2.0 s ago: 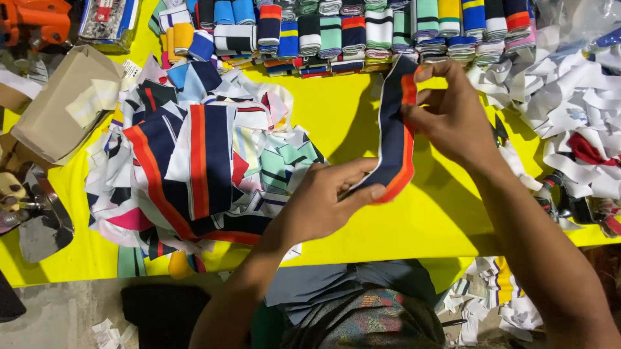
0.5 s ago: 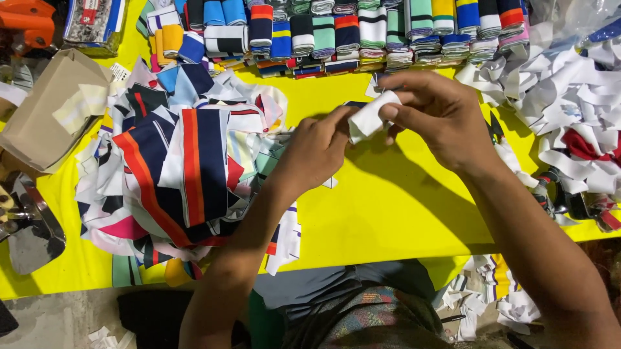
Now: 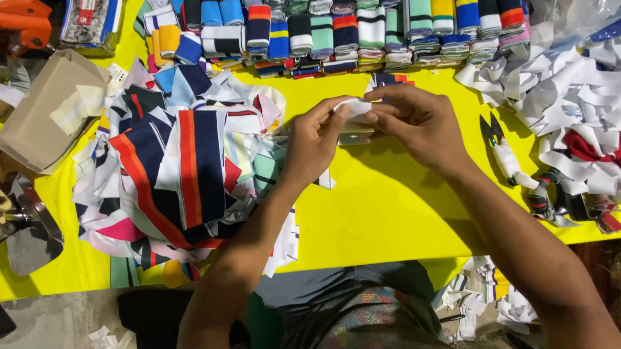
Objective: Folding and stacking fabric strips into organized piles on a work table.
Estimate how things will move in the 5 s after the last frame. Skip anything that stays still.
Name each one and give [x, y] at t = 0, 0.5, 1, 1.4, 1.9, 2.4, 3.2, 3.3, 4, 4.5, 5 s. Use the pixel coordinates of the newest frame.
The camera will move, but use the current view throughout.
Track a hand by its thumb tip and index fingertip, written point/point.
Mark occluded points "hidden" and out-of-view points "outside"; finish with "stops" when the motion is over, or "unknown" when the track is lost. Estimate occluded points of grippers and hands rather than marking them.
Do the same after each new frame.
navy, orange and white striped fabric strip: [356, 116] [360, 127] [359, 129] [360, 129] [362, 127] stops
left hand: [342, 110]/[354, 97] [356, 121]/[358, 116] [354, 118]/[356, 113] [356, 115]/[361, 117] [353, 113]/[358, 114] [353, 114]/[357, 115] [353, 119]/[354, 112] [350, 118]/[355, 110] [350, 119]/[354, 108] [342, 121]/[352, 114] [355, 125]/[355, 110]
right hand: [369, 118]/[365, 95] [367, 121]/[366, 114] [366, 123]/[363, 116] [366, 124]/[366, 117] [373, 113]/[366, 113] [369, 118]/[366, 113] [370, 119]/[365, 111] stops

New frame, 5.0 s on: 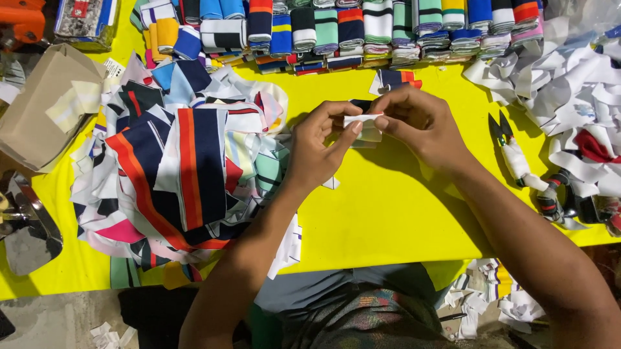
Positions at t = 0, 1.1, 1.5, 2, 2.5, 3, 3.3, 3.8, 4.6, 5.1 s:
left hand: [359, 126]/[359, 111] [357, 123]/[359, 112] [334, 117]/[356, 114] [357, 125]/[359, 109] [359, 125]/[358, 114] [346, 125]/[357, 114] [353, 126]/[357, 115] [359, 125]/[358, 115] [345, 121]/[354, 112] [353, 122]/[349, 100]

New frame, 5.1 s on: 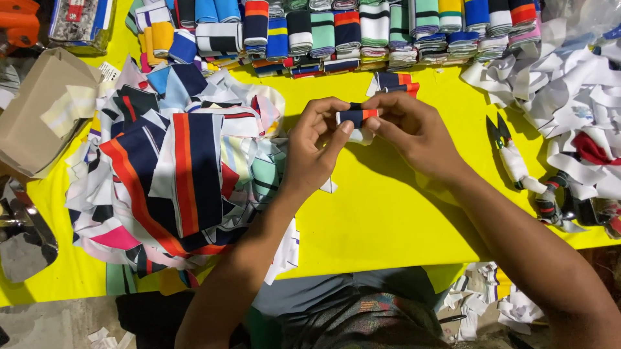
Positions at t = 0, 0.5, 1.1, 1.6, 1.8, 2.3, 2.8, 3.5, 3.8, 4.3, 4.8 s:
left hand: [349, 127]/[345, 105] [351, 126]/[350, 116] [342, 129]/[351, 117] [349, 133]/[356, 121] [351, 126]/[356, 114] [355, 133]/[355, 118] [354, 132]/[354, 115] [351, 133]/[353, 122] [356, 134]/[353, 113] [348, 128]/[352, 118] [357, 136]/[355, 114]
right hand: [369, 126]/[364, 107] [371, 124]/[367, 110] [374, 127]/[367, 115] [373, 125]/[362, 118] [366, 129]/[360, 98] [373, 120]/[365, 110] [371, 125]/[362, 110] [377, 130]/[363, 119] [365, 127]/[357, 115] [369, 131]/[364, 120] [370, 129]/[363, 118]

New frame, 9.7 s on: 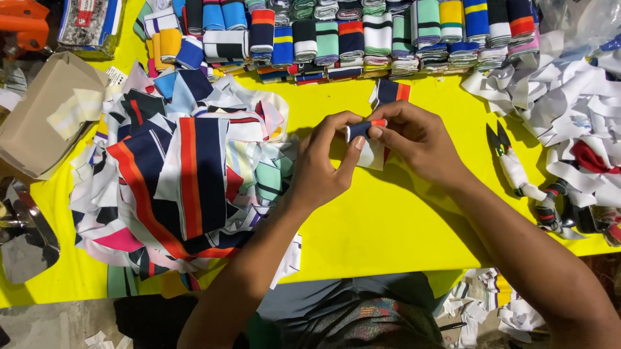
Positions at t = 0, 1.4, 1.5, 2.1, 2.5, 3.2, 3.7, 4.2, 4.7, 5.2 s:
navy, orange and white striped fabric strip: [366, 131] [360, 133] [359, 129] [355, 124] [362, 128] [362, 133] [361, 130] [361, 129] [360, 128] [365, 131]
left hand: [361, 143]/[360, 120] [355, 138]/[350, 114] [355, 139]/[349, 114] [350, 131]/[349, 118] [356, 135]/[357, 120] [352, 137]/[359, 120] [357, 138]/[355, 125] [354, 134]/[352, 125] [355, 134]/[354, 123] [363, 144]/[361, 124]
right hand: [374, 134]/[367, 120] [377, 140]/[365, 126] [372, 137]/[363, 111] [368, 129]/[358, 102] [374, 131]/[371, 119] [377, 137]/[366, 123] [369, 135]/[360, 121] [373, 132]/[361, 122] [373, 131]/[360, 121] [373, 135]/[364, 118]

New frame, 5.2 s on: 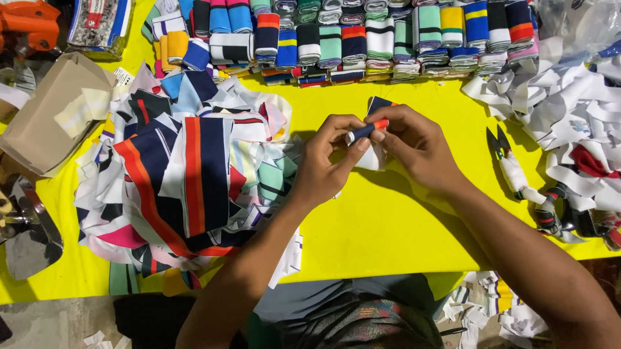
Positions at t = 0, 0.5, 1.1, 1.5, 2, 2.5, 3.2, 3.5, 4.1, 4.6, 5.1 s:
left hand: [364, 145]/[363, 126] [358, 142]/[357, 127] [361, 142]/[361, 128] [360, 140]/[356, 125] [356, 138]/[357, 125] [359, 141]/[356, 123] [360, 134]/[359, 120] [358, 129]/[359, 115] [356, 128]/[354, 113] stops

